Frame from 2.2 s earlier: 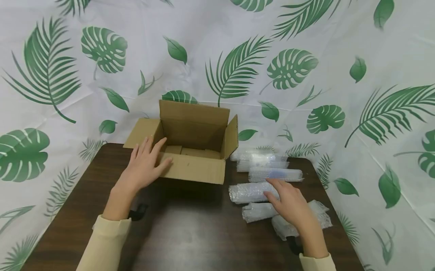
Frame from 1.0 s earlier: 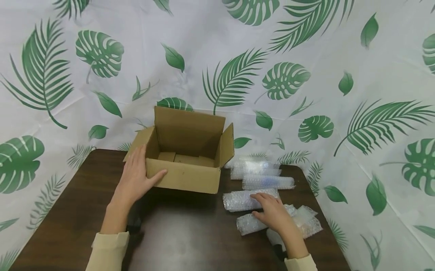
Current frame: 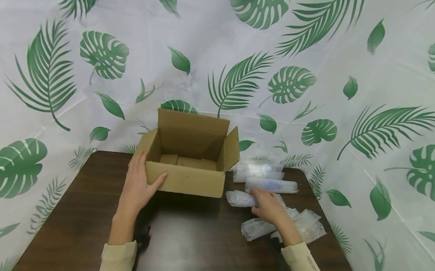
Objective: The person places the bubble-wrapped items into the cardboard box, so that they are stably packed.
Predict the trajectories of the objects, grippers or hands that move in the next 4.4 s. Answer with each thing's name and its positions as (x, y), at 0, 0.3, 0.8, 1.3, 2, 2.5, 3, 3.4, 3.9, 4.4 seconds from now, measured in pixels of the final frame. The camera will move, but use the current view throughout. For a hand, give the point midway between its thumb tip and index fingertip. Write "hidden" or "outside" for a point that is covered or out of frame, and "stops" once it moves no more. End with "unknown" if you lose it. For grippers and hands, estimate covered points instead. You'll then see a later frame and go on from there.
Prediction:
bubble-wrapped pale lavender tube: (253, 199) (256, 191) (274, 165) (267, 142) (204, 124) (177, 144) (177, 160) (176, 162) (175, 164) hidden
right hand: (252, 200) (258, 192) (276, 169) (271, 146) (215, 128) (184, 145) (183, 162) (183, 162) (190, 167) (185, 163)

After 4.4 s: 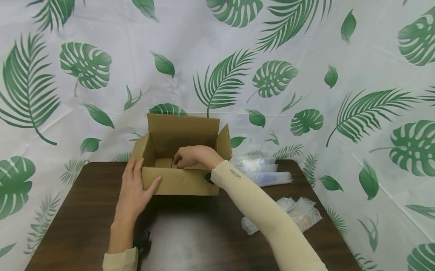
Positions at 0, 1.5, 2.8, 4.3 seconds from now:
bubble-wrapped blue and white tube: (268, 178) (268, 178) (268, 180) (270, 136)
right hand: (178, 165) (259, 164) (263, 183) (272, 138)

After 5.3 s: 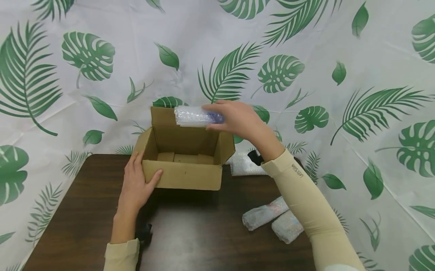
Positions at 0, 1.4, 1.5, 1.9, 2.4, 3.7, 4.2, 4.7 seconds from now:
bubble-wrapped blue and white tube: (202, 117) (180, 150) (181, 150) (189, 161) stops
bubble-wrapped tube with pink label: (268, 213) (268, 213) (268, 213) (268, 213) (268, 213) (268, 213) (278, 217) (269, 204)
left hand: (154, 162) (156, 168) stops
right hand: (207, 119) (178, 149) (179, 149) (177, 145) (185, 146) (266, 215) (263, 214) (259, 199)

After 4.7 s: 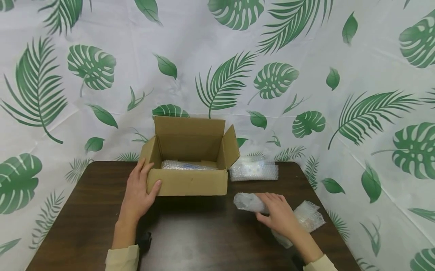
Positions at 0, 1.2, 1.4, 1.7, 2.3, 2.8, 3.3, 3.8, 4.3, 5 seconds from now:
bubble-wrapped tube with pink label: (258, 204) (244, 135) (231, 130) (204, 128) (182, 155) (179, 161) (180, 164) (187, 163) stops
right hand: (257, 203) (248, 140) (235, 133) (208, 133) (183, 156) (180, 163) (184, 166) (196, 155) (252, 170) (285, 217)

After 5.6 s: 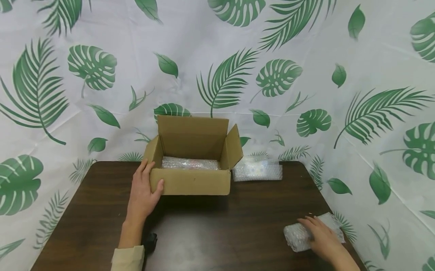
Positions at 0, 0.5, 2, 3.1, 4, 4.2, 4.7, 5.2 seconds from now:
wide bubble-wrapped multicolored item: (313, 233) (309, 232) (273, 152) (188, 142) (184, 162) (188, 163) stops
right hand: (307, 229) (308, 229) (282, 151) (192, 141) (187, 156) (191, 150) (221, 135) (252, 150)

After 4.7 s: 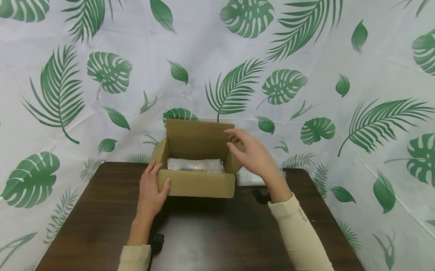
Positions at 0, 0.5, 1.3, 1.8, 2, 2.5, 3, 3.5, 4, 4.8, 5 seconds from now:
thick bubble-wrapped white item: (256, 178) (256, 178) (256, 178) (262, 179) (261, 178) (260, 171) (268, 152) (264, 141) (233, 134) (190, 132) (191, 140)
right hand: (228, 139) (257, 155) (257, 177) (258, 177) (259, 175) (264, 171) (275, 156) (274, 143) (251, 132) (199, 133) (194, 140)

